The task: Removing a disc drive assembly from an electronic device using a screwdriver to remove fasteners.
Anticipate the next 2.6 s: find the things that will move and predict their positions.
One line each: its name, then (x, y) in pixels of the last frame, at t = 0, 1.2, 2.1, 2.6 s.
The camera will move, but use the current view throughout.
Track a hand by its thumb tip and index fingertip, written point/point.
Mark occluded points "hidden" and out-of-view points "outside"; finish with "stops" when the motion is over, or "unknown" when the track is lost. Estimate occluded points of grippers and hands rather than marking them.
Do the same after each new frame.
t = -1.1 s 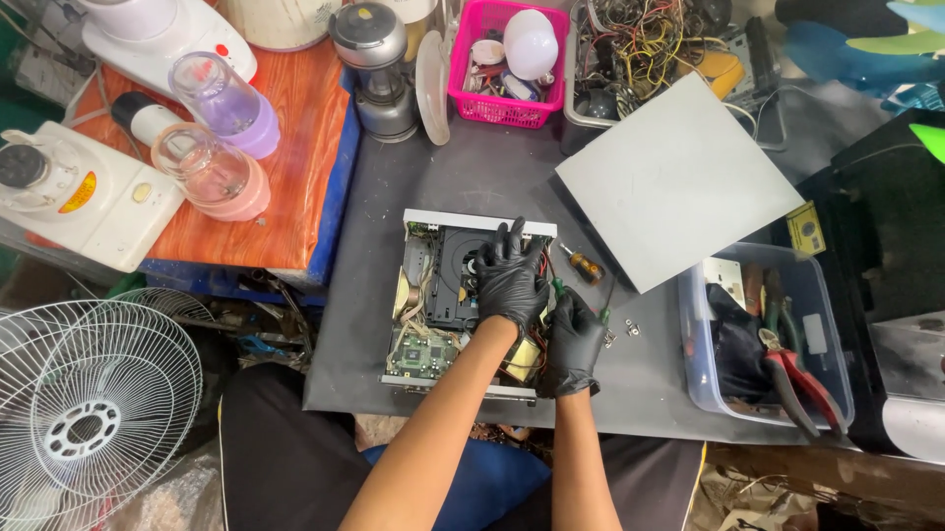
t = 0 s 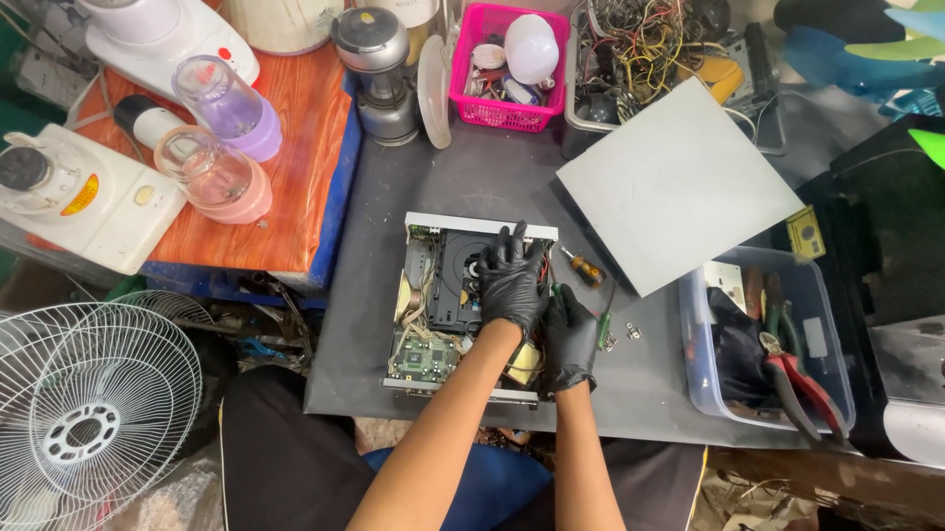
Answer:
small green-handled screwdriver: (557, 291) (554, 287) (445, 289) (419, 265)
left hand: (544, 290)/(542, 248) (422, 264)/(409, 232) (408, 275)/(393, 234) (409, 278)/(392, 223)
right hand: (551, 298)/(561, 286) (561, 296)/(560, 285) (448, 301)/(453, 272) (422, 282)/(431, 266)

